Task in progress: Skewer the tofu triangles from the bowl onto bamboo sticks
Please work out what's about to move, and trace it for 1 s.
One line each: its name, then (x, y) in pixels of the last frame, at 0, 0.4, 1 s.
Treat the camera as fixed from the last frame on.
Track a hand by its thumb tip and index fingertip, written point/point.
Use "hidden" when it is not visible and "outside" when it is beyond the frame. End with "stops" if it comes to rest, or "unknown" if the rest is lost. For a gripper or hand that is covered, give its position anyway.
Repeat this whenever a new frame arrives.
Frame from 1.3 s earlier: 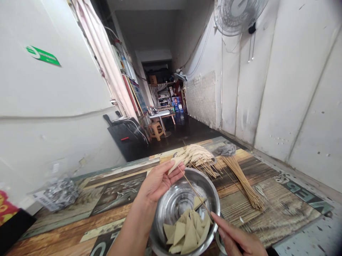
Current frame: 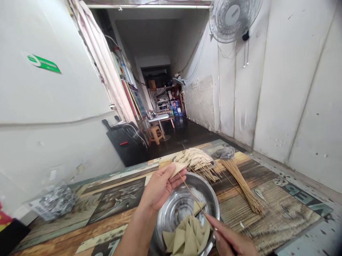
pale tofu triangle: (178, 169) (179, 170) (187, 174)
left hand: (175, 166)/(181, 165) (175, 168)/(180, 167) (184, 172)/(190, 172)

